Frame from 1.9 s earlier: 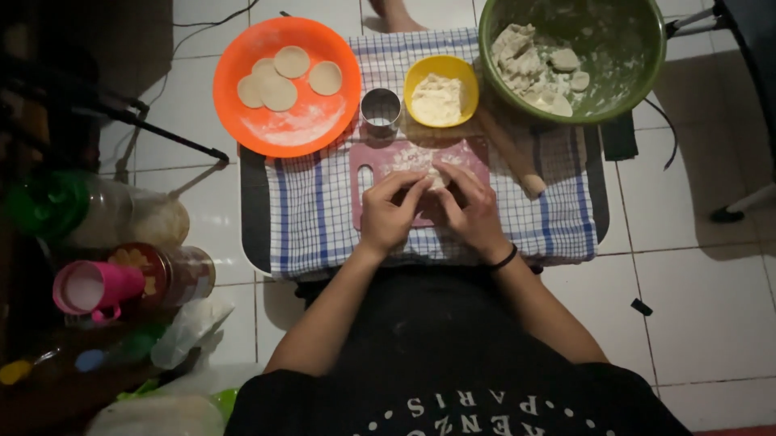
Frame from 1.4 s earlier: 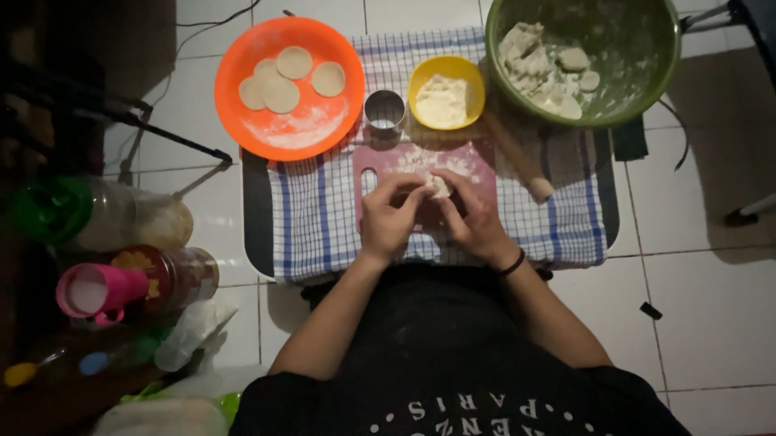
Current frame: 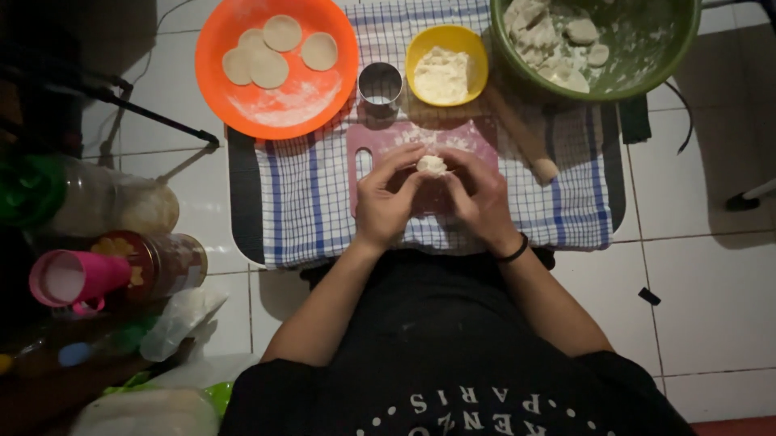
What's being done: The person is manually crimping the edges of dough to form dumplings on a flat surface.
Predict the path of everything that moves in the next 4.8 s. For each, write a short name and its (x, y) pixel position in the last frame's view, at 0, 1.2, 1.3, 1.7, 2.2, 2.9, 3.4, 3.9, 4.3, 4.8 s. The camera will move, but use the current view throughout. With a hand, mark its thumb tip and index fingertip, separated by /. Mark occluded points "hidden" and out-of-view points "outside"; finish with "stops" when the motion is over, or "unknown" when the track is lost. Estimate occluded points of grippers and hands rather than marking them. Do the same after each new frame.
small white dough lump: (432, 165) (434, 170) (437, 170) (447, 160) (457, 167) (453, 175) (454, 177) (460, 173) (476, 120) (462, 96)
left hand: (434, 172)/(426, 151) (430, 174)/(435, 157) (428, 174)/(436, 155) (429, 170)/(424, 151) (436, 103)/(439, 83) (432, 79)/(431, 78) (428, 67)/(437, 67) (441, 73)/(438, 72) (422, 125)/(416, 122) (410, 145)/(414, 146)
right hand: (441, 173)/(437, 153) (433, 183)/(436, 158) (436, 176)/(439, 154) (449, 169)/(460, 144) (447, 179)/(455, 158) (446, 190)/(450, 165) (448, 191)/(452, 167) (454, 188)/(456, 165) (472, 135)/(475, 107) (441, 79)/(437, 73)

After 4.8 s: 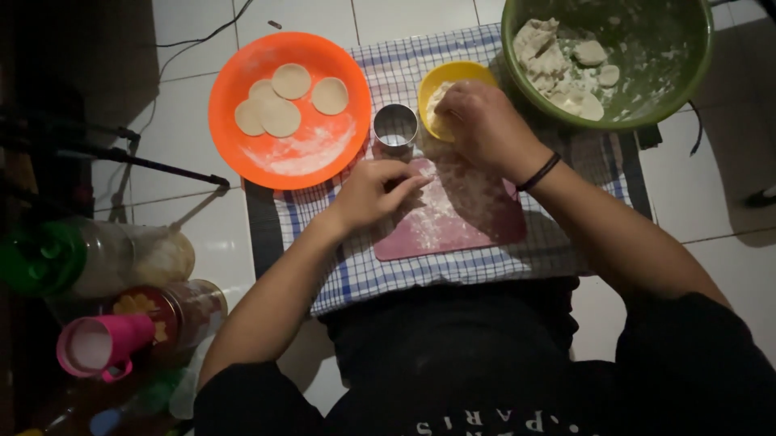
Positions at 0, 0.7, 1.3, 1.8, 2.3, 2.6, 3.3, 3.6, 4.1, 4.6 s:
small white dough lump: (468, 135) (448, 105) (450, 105) (452, 110) (447, 118) (443, 110) (461, 170) (464, 198) (485, 197) (489, 201)
right hand: (446, 118)/(442, 113) (447, 112)/(444, 103) (454, 112)/(445, 99) (450, 115)/(445, 103) (443, 126)/(436, 104) (452, 118)/(447, 110) (451, 183)/(448, 165) (459, 199)/(445, 193) (493, 192)/(469, 185) (488, 199)/(468, 208)

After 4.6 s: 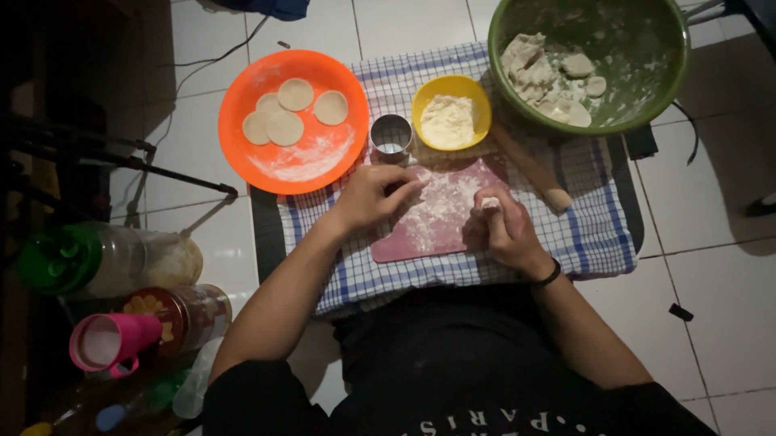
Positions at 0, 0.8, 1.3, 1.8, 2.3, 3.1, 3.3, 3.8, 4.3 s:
small white dough lump: (489, 203) (491, 189) (497, 183) (487, 187) (490, 188) (491, 199) (487, 193) (495, 190) (500, 187)
right hand: (488, 202)/(468, 210) (487, 190)/(472, 172) (501, 183)/(482, 176) (490, 188)/(482, 174) (491, 183)/(474, 191) (484, 195)/(471, 201) (492, 184)/(473, 188) (488, 191)/(479, 183) (500, 187)/(482, 182)

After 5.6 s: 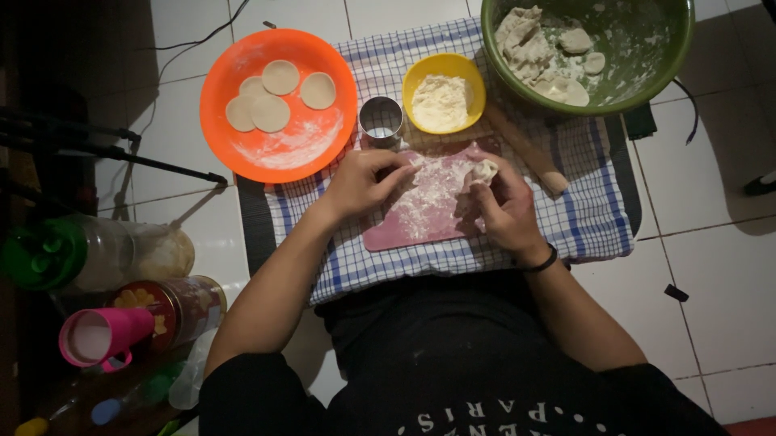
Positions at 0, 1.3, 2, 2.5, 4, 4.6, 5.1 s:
small white dough lump: (484, 172) (489, 162) (466, 182) (439, 150) (431, 162) (428, 167) (427, 173)
left hand: (411, 172)/(411, 174) (411, 172)/(412, 170) (472, 183)/(478, 167) (450, 161)/(449, 143) (430, 170)/(441, 158) (426, 175)/(436, 160) (422, 181)/(433, 159)
right hand: (478, 182)/(474, 152) (477, 179)/(470, 148) (453, 214)/(457, 209) (455, 197)/(449, 166) (623, 17)/(616, 31) (613, 9)/(605, 61) (567, 52)/(563, 50)

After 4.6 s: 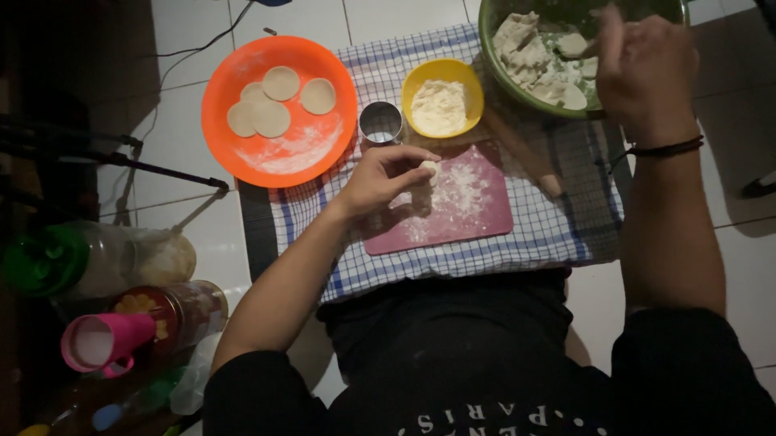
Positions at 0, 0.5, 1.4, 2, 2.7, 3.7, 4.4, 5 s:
small white dough lump: (428, 168) (427, 174) (423, 171) (420, 175) (420, 164) (406, 182) (386, 188) (387, 187)
left hand: (426, 176)/(436, 161) (422, 182)/(433, 160) (430, 200)/(427, 152) (426, 188)/(425, 163) (424, 164)/(423, 157) (406, 209)/(396, 187) (392, 191)/(379, 170) (404, 197)/(392, 163)
right hand: (610, 14)/(603, 64) (565, 55)/(561, 53) (428, 198)/(425, 187) (425, 174)/(421, 166) (429, 170)/(425, 168) (416, 181)/(408, 155) (395, 209)/(383, 179) (390, 204)/(385, 198)

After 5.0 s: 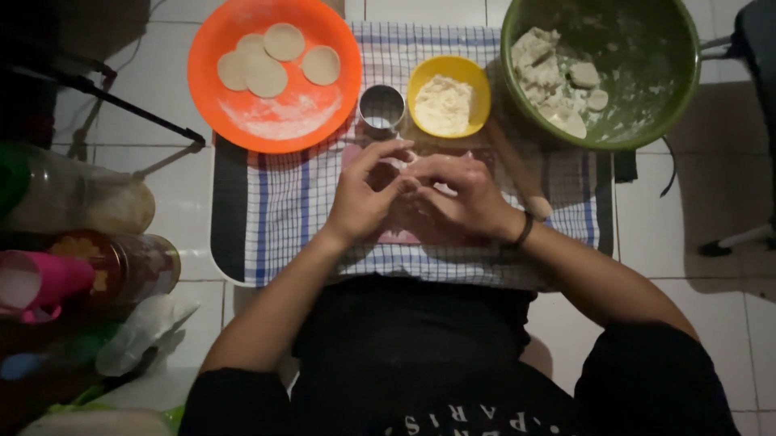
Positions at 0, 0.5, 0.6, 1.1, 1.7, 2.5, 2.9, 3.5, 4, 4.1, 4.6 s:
small white dough lump: (409, 168) (441, 197) (442, 203) (433, 212) (461, 122) (450, 113) (472, 169) (487, 177) (474, 179) (479, 176) (471, 166)
left hand: (424, 181)/(416, 145) (435, 210)/(438, 191) (435, 216)/(440, 196) (423, 211)/(428, 216) (422, 194)/(418, 190) (406, 179)/(400, 181) (394, 192)/(381, 172) (382, 189)/(376, 164) (449, 197)/(462, 171) (456, 200)/(468, 168) (444, 196)/(448, 175)
right hand: (409, 186)/(405, 180) (430, 211)/(445, 184) (432, 211)/(441, 190) (428, 219)/(435, 209) (457, 133)/(466, 114) (460, 109)/(453, 96) (474, 176)/(472, 153) (482, 179)/(479, 160) (477, 175)/(463, 173) (479, 165)/(468, 153) (467, 173)/(478, 150)

